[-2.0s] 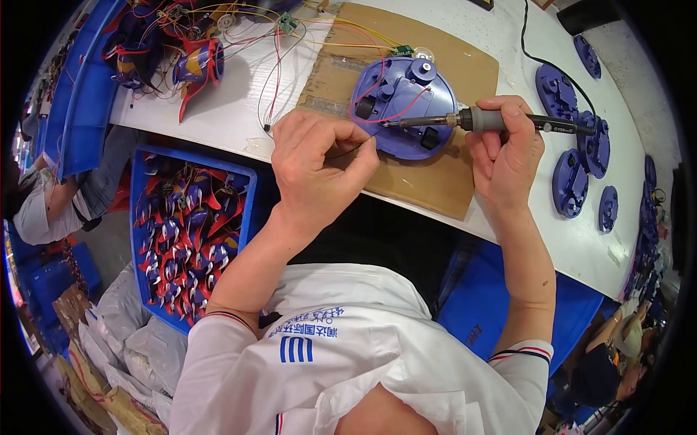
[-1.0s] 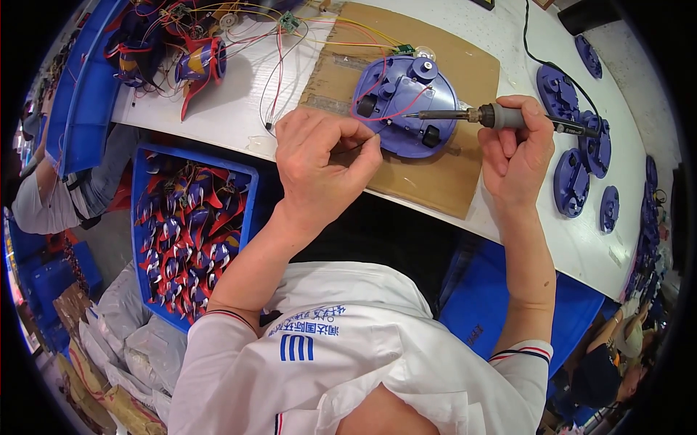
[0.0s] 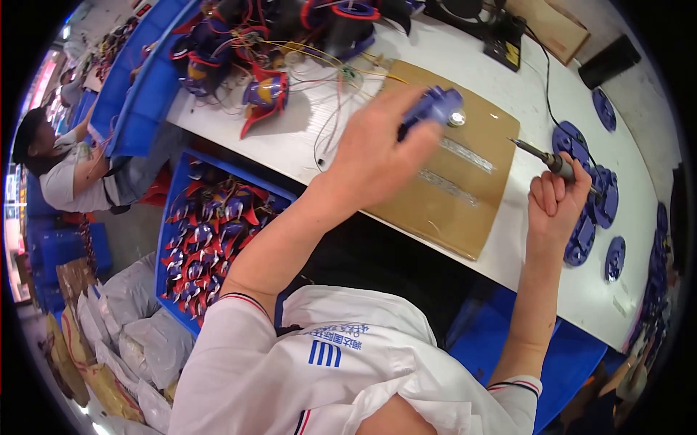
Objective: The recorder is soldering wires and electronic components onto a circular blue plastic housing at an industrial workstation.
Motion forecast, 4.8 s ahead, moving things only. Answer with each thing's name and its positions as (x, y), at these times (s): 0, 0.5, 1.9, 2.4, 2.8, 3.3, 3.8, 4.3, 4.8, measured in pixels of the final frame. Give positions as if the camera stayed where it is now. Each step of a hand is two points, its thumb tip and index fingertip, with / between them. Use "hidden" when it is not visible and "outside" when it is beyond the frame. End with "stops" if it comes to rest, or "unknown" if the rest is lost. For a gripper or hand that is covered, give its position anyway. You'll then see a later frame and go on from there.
soldering iron: (558, 164) (552, 162) (552, 160) (553, 161) (553, 160) (551, 162) (548, 162) (585, 132) (611, 154)
round blue plastic housing: (427, 113) (362, 95) (362, 95) (444, 114) (434, 129) (259, 87) (258, 98) stops
horned purple and red toy figure with wires: (265, 92) (265, 92) (265, 92) (429, 95) (418, 115) (244, 82) (236, 94) stops
round blue plastic housing: (571, 145) (571, 145) (571, 145) (571, 145) (571, 145) (571, 145) (571, 145) (558, 157) (540, 174)
left hand: (437, 148)/(428, 105) (299, 86)/(253, 60) (447, 150)/(422, 60) (444, 140)/(440, 78) (434, 153)/(430, 99) (276, 94)/(224, 63) (301, 112)/(231, 72) (490, 164)/(492, 125) (514, 194)/(550, 154)
right hand: (576, 165)/(564, 154) (571, 162)/(558, 151) (571, 158)/(558, 147) (568, 160)/(559, 153) (571, 159)/(560, 152) (569, 160)/(557, 152) (565, 160)/(554, 151) (601, 135)/(592, 127) (624, 159)/(618, 146)

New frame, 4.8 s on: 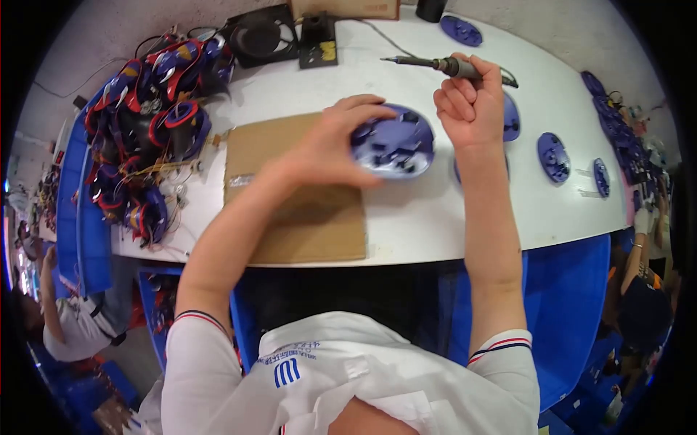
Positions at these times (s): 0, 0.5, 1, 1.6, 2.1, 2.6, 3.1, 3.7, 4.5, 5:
soldering iron: (457, 67) (393, 101) (403, 101) (423, 91) (428, 114) (374, 118) (403, 101) (414, 90) (405, 99) (404, 101)
round blue plastic housing: (392, 141) (304, 189) (277, 181) stops
horned purple and red toy figure with wires: hidden hidden hidden hidden hidden hidden hidden (136, 161) (162, 192) (162, 192)
left hand: (378, 176)/(393, 116) (321, 216)/(267, 169) (243, 228)/(209, 191) (170, 371)/(179, 376) (175, 275)/(167, 269) (278, 41)/(279, 16) (70, 123)/(58, 82) (145, 176)/(123, 149) (224, 149)/(215, 155) (200, 167)/(200, 152)
right hand: (477, 61)/(458, 54) (406, 84)/(387, 86) (411, 93)/(396, 94) (429, 85)/(420, 90) (439, 112)/(430, 114) (388, 107)/(375, 116) (413, 89)/(407, 97) (429, 83)/(414, 82) (418, 89)/(401, 89) (417, 89)/(400, 89)

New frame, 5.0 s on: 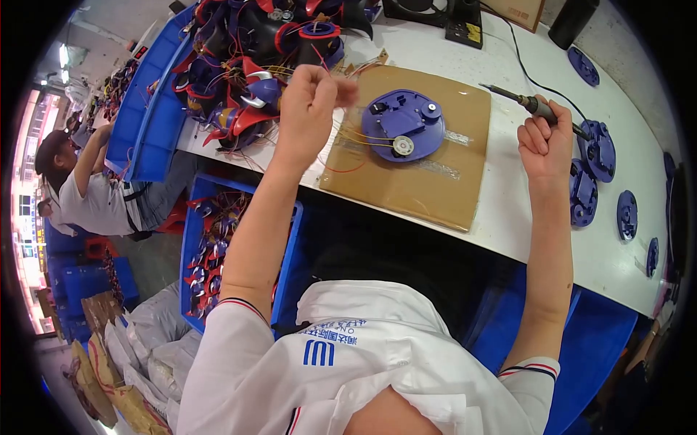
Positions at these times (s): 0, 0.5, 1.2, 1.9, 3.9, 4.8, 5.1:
soldering iron: (537, 107) (538, 108) (530, 109) (520, 110) (508, 132) stops
round blue plastic housing: (403, 126) (406, 125) (419, 135) (422, 138) stops
left hand: (336, 81)/(335, 70) (402, 164)/(369, 105) (420, 165)/(369, 122) (419, 175)/(395, 113) (421, 130)/(423, 130) stops

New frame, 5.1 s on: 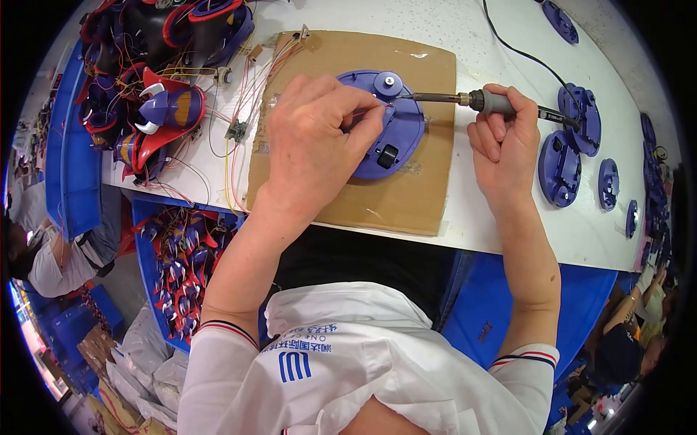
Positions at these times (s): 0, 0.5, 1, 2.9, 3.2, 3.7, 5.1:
soldering iron: (488, 102) (492, 102) (497, 103) (504, 98) (512, 102) (504, 86) (470, 113)
left hand: (368, 113)/(370, 113) (369, 113)/(372, 112) (375, 109)/(372, 111) (151, 67)/(165, 56) (148, 69)/(159, 61) (189, 50)/(197, 44) (334, 180)/(343, 167)
right hand: (511, 91)/(484, 85) (513, 91)/(489, 87) (516, 93)/(496, 86) (523, 90)/(506, 83) (532, 95)/(514, 87) (530, 76)/(505, 68) (500, 95)/(468, 94)

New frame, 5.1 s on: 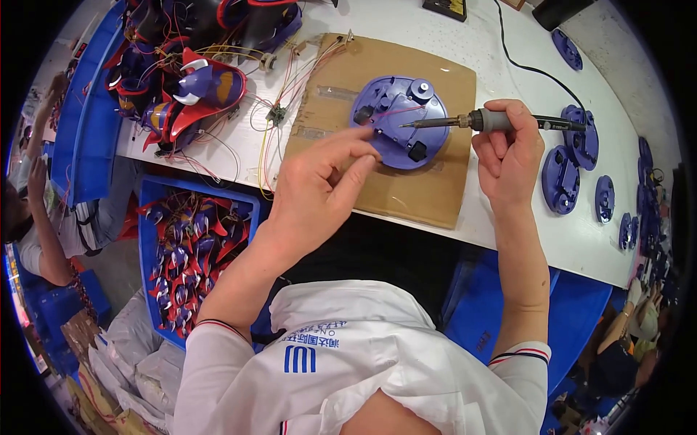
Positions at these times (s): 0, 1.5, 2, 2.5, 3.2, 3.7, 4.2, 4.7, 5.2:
soldering iron: (488, 121) hidden (477, 120) (484, 118) (519, 98) (514, 101) (530, 104) (526, 105) (517, 104)
round blue plastic housing: (400, 122) (400, 122) (400, 122) (400, 122) (400, 122) (400, 122) (408, 118) (221, 80) (221, 80)
horned purple and red toy figure with wires: (211, 86) (211, 86) (211, 86) (211, 86) (211, 86) (211, 86) (211, 86) (221, 84) (277, 67)

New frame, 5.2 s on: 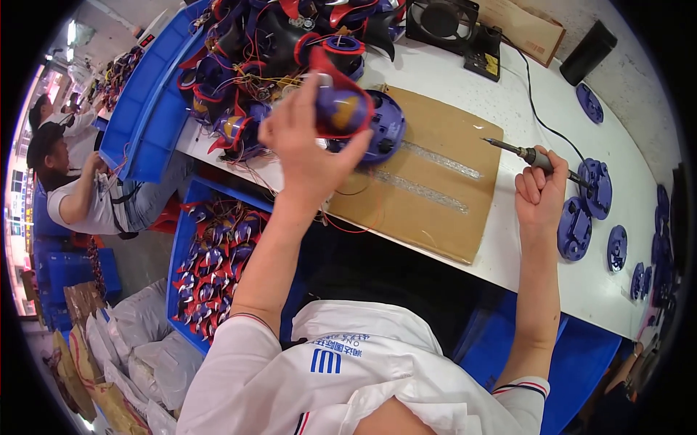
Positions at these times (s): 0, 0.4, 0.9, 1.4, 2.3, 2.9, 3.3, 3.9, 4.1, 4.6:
soldering iron: (536, 159) (535, 162) (533, 158) (541, 140) (557, 98) (557, 143) (552, 148) (547, 153) (554, 147) (553, 151)
horned purple and red toy figure with wires: (340, 109) (348, 108) (282, 92) stops
round blue plastic housing: (574, 228) (574, 228) (574, 228) (574, 228) (573, 232) (430, 182) (422, 168) stops
left hand: (364, 135)/(323, 78) (377, 151)/(354, 89) (328, 165)/(273, 106) (304, 123)/(244, 89) (556, 236)/(572, 199) (394, 240)/(403, 174) (417, 211)/(421, 138) (431, 186)/(406, 134) (251, 191)/(259, 198) (208, 222)/(207, 208)

